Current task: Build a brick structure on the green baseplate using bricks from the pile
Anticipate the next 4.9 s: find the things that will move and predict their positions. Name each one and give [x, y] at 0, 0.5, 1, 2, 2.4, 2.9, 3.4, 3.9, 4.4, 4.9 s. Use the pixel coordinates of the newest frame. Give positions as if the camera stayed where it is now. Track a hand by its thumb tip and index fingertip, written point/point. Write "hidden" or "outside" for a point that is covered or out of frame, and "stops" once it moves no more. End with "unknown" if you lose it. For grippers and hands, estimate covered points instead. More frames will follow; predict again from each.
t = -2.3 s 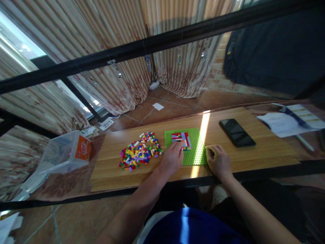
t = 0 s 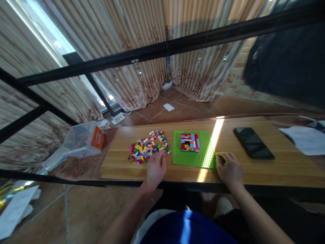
left hand: [163, 158]/[166, 152] [162, 158]/[164, 155] [165, 156]/[166, 157] [194, 149]/[193, 151] [193, 149]/[192, 153] [193, 151]/[193, 152] [194, 150]/[193, 152] [194, 151]/[193, 152] [194, 153]/[196, 150] [191, 156]/[196, 149]

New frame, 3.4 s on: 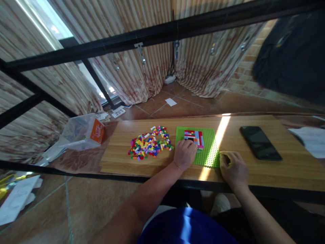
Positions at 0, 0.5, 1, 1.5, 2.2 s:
left hand: [197, 148]/[195, 150] [197, 148]/[196, 150] [197, 150]/[199, 148] [194, 154]/[199, 147] [163, 151]/[162, 143]

